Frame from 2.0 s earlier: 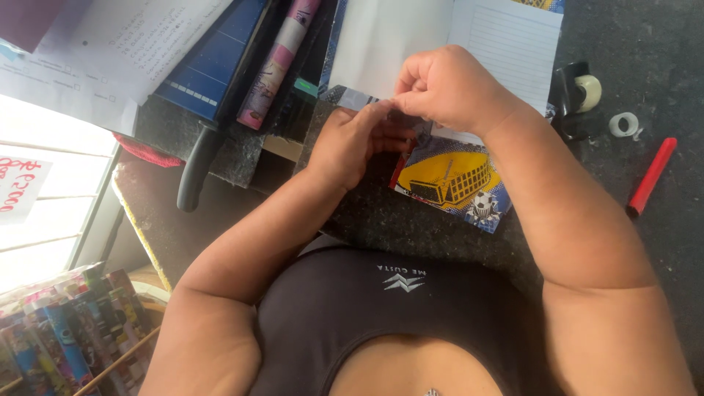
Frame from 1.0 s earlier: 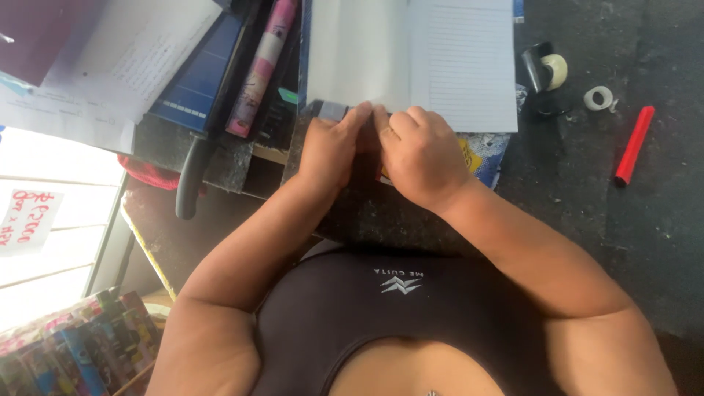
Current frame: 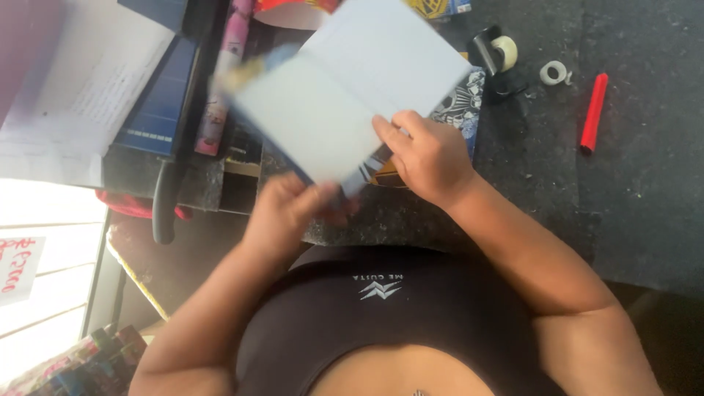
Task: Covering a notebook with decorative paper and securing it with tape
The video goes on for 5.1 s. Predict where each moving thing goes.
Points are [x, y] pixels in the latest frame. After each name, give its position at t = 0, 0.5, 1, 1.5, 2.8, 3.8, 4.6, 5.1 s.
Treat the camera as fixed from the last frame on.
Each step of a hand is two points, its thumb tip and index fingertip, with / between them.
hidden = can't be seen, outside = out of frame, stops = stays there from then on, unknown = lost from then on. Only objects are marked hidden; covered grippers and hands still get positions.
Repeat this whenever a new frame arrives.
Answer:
open notebook with decorative paper cover: [350, 86] [395, 110] [403, 112] [400, 112] [377, 117] [370, 118] [375, 114] [378, 109]
piece of clear tape: hidden hidden hidden [528, 87] [368, 205] [368, 190] [363, 199] [361, 191]
left hand: [344, 183]/[344, 194] [328, 174]/[345, 172] [344, 176]/[356, 194] [351, 186]/[363, 192] [360, 200]/[372, 215] [361, 202]/[366, 221] [359, 194]/[371, 209] [365, 195]/[375, 209]
right hand: [393, 137]/[377, 120] [512, 96]/[492, 92] [530, 75]/[534, 78] [537, 85]/[544, 88] [374, 202]/[375, 212] [369, 185]/[374, 190] [369, 202]/[366, 204] [364, 200]/[362, 201]

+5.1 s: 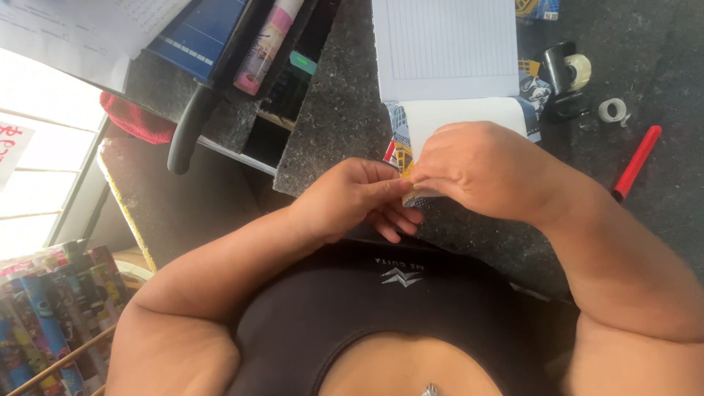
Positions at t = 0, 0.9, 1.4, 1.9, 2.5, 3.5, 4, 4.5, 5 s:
open notebook with decorative paper cover: [453, 97] [456, 86] [463, 65] [462, 63] [459, 66] [456, 65] [456, 65] [457, 66] [465, 58]
piece of clear tape: [410, 178] [409, 168] [380, 115] [375, 109] [375, 107] [358, 106] [355, 101] [388, 64] [434, 105]
left hand: [409, 183]/[413, 199] [419, 190]/[412, 187] [370, 129]/[370, 113] [367, 118]/[373, 119] [371, 125]/[377, 138] [371, 119]/[380, 131] [350, 108]/[368, 114] [362, 114]/[371, 108] [369, 106]/[372, 72]
right hand: [413, 188]/[407, 189] [413, 163]/[414, 168] [385, 115]/[383, 115] [385, 108]/[382, 107] [383, 109]/[379, 116] [368, 107]/[364, 115] [364, 105]/[363, 113] [393, 74]/[384, 59] [415, 156]/[435, 103]

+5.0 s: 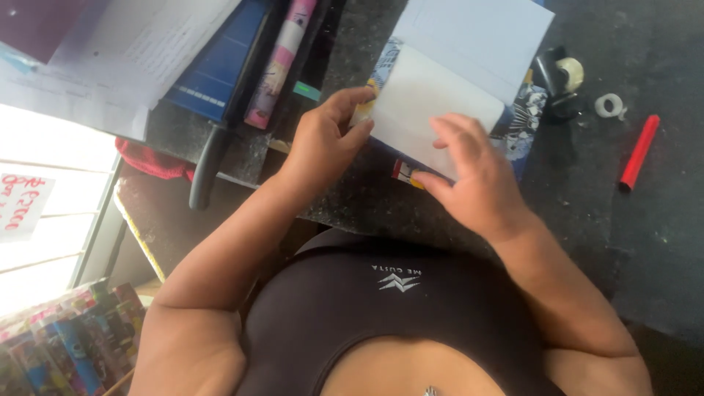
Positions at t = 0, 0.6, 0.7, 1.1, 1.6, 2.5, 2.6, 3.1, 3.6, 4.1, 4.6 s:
open notebook with decorative paper cover: [456, 75] [473, 80] [472, 79] [474, 84] stops
piece of clear tape: [432, 122] [443, 130] [452, 130] [448, 148] [440, 141] [442, 124] stops
left hand: [370, 129]/[370, 96] [422, 170]/[440, 140] [423, 170]/[440, 141] [418, 172]/[421, 167] [415, 189]/[412, 183] [407, 187]/[403, 180] [407, 187]/[404, 181] [419, 182]/[408, 183] [417, 184]/[408, 181] [418, 185]/[412, 180] [417, 182]/[407, 177]
right hand: [419, 171]/[433, 121] [436, 179]/[446, 132] [445, 179]/[454, 132] [441, 187]/[447, 148] [432, 185]/[439, 143] [423, 177]/[443, 126] [420, 177]/[445, 126] [416, 180]/[447, 125] [418, 183]/[447, 128] stops

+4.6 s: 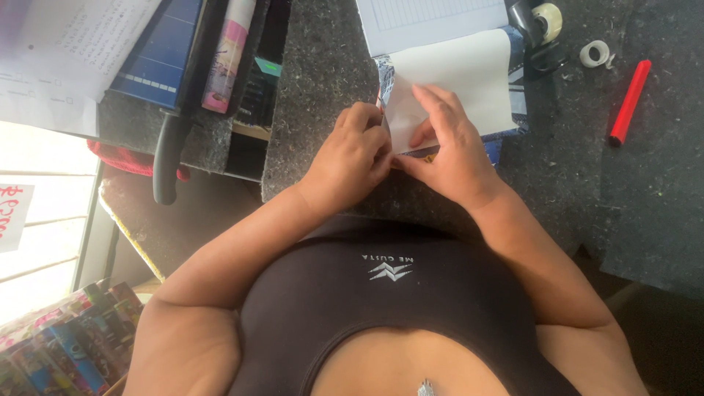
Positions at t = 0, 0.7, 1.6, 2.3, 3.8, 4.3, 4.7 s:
open notebook with decorative paper cover: [440, 48] [442, 49] [446, 48] [443, 49] [449, 53] stops
piece of clear tape: [412, 87] [413, 88] [438, 85] [444, 83] [485, 132] [458, 131] [453, 122]
left hand: [392, 155]/[380, 151] [392, 160]/[371, 157] [402, 164]/[395, 166] [408, 173]/[421, 164] [426, 162]/[414, 160] [425, 164]/[407, 160] [421, 159]/[412, 157]
right hand: [395, 156]/[415, 88] [402, 158]/[416, 89] [423, 150]/[440, 86] [434, 138]/[446, 85] [451, 170]/[493, 131] [415, 173]/[464, 134] [419, 171]/[457, 122]

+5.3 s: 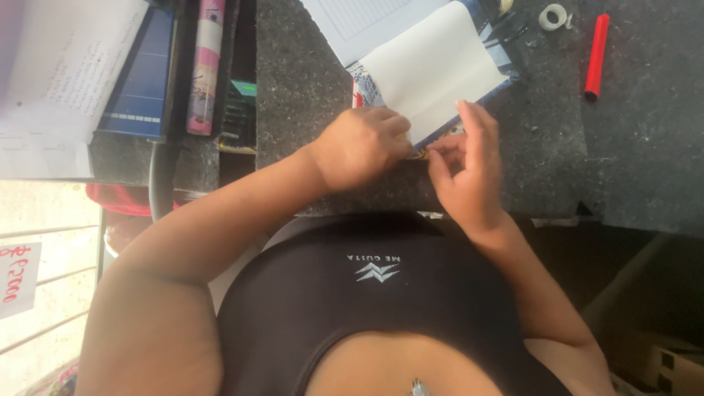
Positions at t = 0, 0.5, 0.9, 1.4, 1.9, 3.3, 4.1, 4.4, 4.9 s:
piece of clear tape: [460, 106] [428, 130] [436, 134] [413, 147] [412, 143] [419, 148] [419, 146] [418, 145] hidden
left hand: [408, 149]/[393, 154] [401, 162]/[407, 151] [397, 169]/[411, 160] [389, 170]/[411, 160] [388, 169]/[412, 161] [385, 171]/[411, 160] [388, 166]/[413, 146] [392, 167]/[413, 150] [396, 162]/[412, 147]
right hand: [435, 149]/[460, 105] [440, 150]/[431, 131] [450, 162]/[440, 135] [436, 172]/[415, 145] [425, 170]/[412, 142] [430, 166]/[421, 149] [426, 167]/[418, 151] [428, 165]/[417, 150] [431, 168]/[414, 142]

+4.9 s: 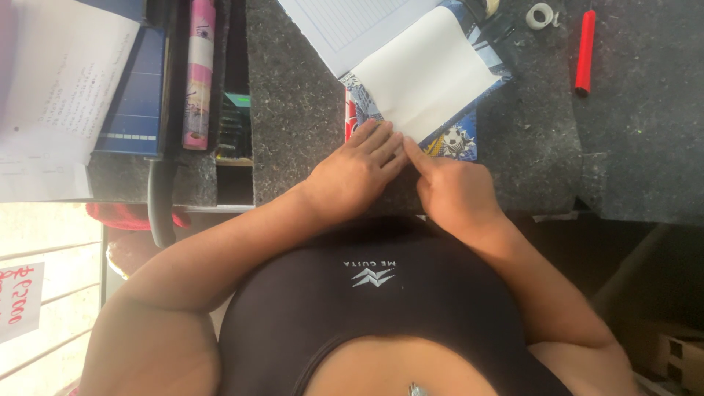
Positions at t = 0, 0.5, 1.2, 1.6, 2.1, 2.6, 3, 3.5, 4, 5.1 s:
open notebook with decorative paper cover: [394, 44] [393, 44] [386, 43] [388, 35] [388, 35] [388, 35] [388, 35] [382, 38] stops
piece of clear tape: hidden hidden hidden hidden [499, 17] [508, 33] [529, 40] [439, 117] [426, 121] [426, 122]
left hand: [390, 167]/[405, 152] [394, 174]/[404, 163] [387, 167]/[386, 164] [439, 134]/[420, 143] [490, 90]/[484, 55] [495, 94]/[485, 52] [468, 50]/[455, 75] [418, 146]/[409, 147] [419, 142]/[424, 131] [420, 138]/[426, 127]
right hand: [425, 171]/[406, 146] [424, 178]/[406, 140] [568, 55]/[556, 43] [523, 21]/[522, 22] [503, 14]/[509, 20] [516, 37]/[516, 43] [536, 43]/[537, 47] [445, 114]/[445, 113] [432, 118]/[429, 121] [432, 119]/[445, 107]

